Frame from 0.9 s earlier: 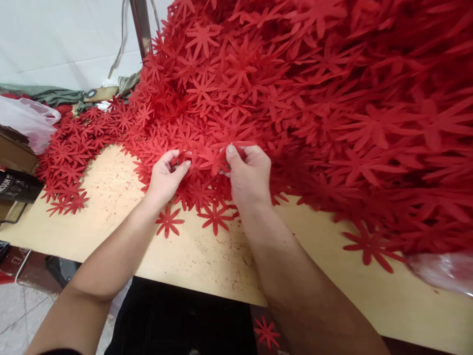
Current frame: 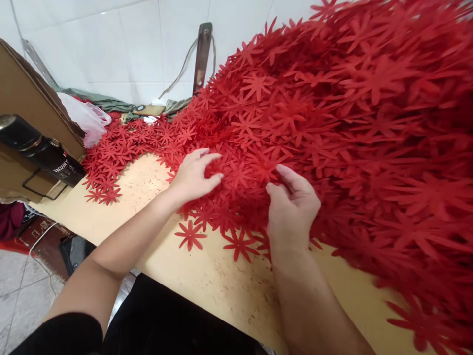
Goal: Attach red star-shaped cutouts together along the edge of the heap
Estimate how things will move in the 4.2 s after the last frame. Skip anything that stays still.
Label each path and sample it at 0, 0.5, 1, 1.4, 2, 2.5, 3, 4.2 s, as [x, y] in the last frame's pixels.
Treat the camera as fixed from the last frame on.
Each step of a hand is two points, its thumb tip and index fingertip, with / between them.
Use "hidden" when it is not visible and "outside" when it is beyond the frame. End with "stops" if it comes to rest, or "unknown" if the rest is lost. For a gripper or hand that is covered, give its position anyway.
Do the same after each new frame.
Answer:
small red star-shaped cutout: hidden [163, 124] [157, 120] [149, 117] [218, 182] [225, 193] [241, 189] [258, 206]
left hand: [218, 175]/[221, 158] [170, 134]/[162, 124] [156, 126]/[153, 118] [150, 120]/[148, 107] [212, 156]/[229, 175] [210, 158]/[233, 177] [241, 192]/[238, 182] [182, 147]/[186, 142]
right hand: [268, 184]/[276, 167] [260, 179]/[256, 174] [263, 178]/[259, 175] [260, 180]/[255, 175] [218, 194]/[230, 167] [228, 202]/[217, 185] [243, 183]/[244, 194] [259, 185]/[246, 210]

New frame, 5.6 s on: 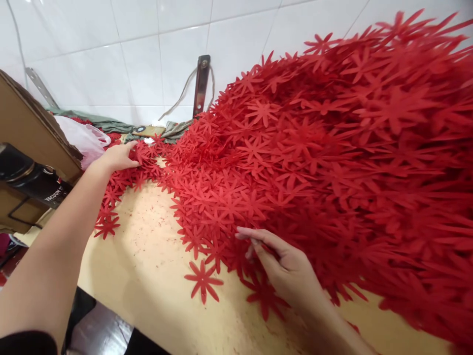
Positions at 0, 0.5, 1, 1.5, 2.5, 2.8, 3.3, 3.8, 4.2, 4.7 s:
small red star-shaped cutout: [265, 248] [259, 251] [249, 254] [248, 257] [247, 256] [248, 255] [245, 257] stops
left hand: [139, 165]/[137, 142] [150, 152]/[149, 139] [172, 152]/[163, 137] [164, 152]/[159, 134] unknown
right hand: [249, 242]/[235, 232] [244, 243]/[231, 232] [241, 247]/[224, 236] [241, 249]/[224, 241] [235, 246]/[222, 244] [236, 244]/[222, 244] [233, 248]/[221, 247] [232, 248]/[221, 246] [232, 247]/[221, 245] [233, 251]/[221, 246]

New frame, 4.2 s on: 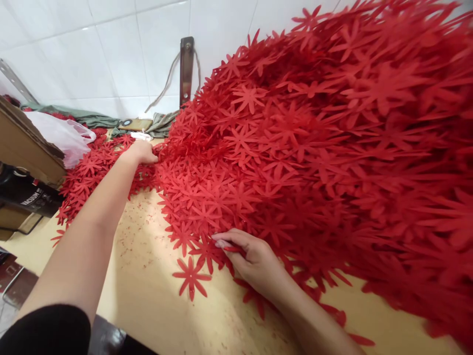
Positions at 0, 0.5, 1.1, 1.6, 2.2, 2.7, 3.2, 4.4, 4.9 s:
stack of red star-shaped cutouts: hidden hidden hidden hidden [94, 163] [95, 156] [137, 182] hidden hidden
left hand: [157, 160]/[152, 156] [166, 163]/[175, 138] [130, 181]/[138, 158] [118, 191]/[116, 175] [99, 166]/[97, 166] [100, 162]/[104, 155] [126, 190]/[136, 175] [212, 220]/[260, 201] [200, 222]/[239, 212]
right hand: [221, 241]/[210, 240] [222, 246]/[211, 241] [223, 246]/[212, 240] [223, 246]/[212, 239] [241, 237]/[237, 257] [260, 222]/[236, 222] [266, 227]/[271, 201] [255, 326]/[251, 221] [204, 329]/[218, 239]

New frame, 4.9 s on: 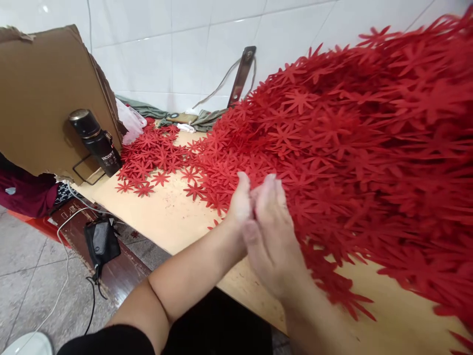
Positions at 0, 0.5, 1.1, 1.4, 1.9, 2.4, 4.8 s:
right hand: [249, 221]/[269, 174] [263, 223]/[284, 171] [270, 190]/[294, 148] unknown

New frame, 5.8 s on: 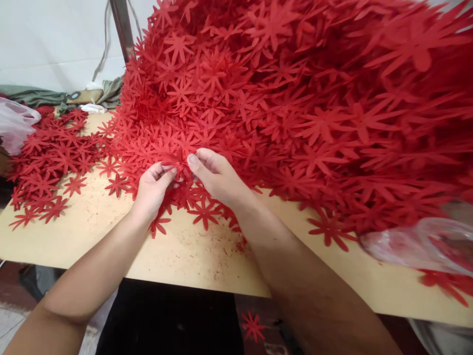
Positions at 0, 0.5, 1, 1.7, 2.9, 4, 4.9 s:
stack of red star-shaped cutouts: [181, 165] [186, 166] [187, 169] [184, 167] [148, 164] [181, 173] [182, 176]
left hand: [182, 169]/[178, 170] [181, 166]/[181, 178] [183, 171]/[180, 182] [188, 172]/[186, 179] [158, 171]/[152, 162] [192, 178]/[185, 172] [192, 177]/[181, 177]
right hand: [180, 159]/[192, 169] [187, 168]/[193, 171] [180, 165]/[194, 174] [179, 164]/[195, 179] [188, 164]/[196, 169] [185, 163]/[195, 176] [199, 149]/[205, 162]

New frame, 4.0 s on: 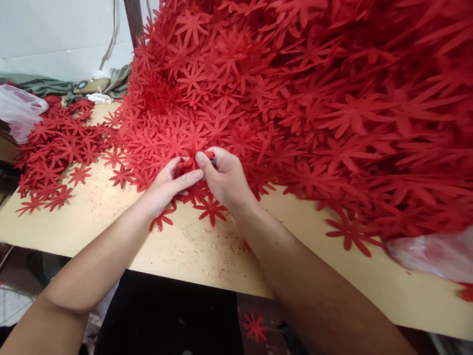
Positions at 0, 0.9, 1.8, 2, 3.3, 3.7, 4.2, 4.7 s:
stack of red star-shaped cutouts: [188, 164] [189, 167] [174, 164] [172, 162] [182, 161] [183, 164] [174, 158] [174, 157]
red star-shaped cutout: hidden [217, 150] [184, 148] [181, 144] hidden hidden hidden hidden
red star-shaped cutout: hidden hidden hidden hidden hidden [222, 131] [201, 158] [191, 154]
left hand: [200, 169]/[192, 162] [199, 168]/[188, 168] [184, 155]/[174, 161] [175, 151]/[163, 159] [199, 166]/[193, 164] [199, 165]/[191, 163] [191, 158]/[183, 150] [184, 153]/[175, 153]
right hand: [193, 153]/[203, 168] [209, 137]/[215, 152] [180, 163]/[195, 175] [188, 154]/[208, 173] [190, 162]/[188, 153] [223, 135]/[227, 140] [211, 143]/[225, 144] [192, 159]/[204, 160]

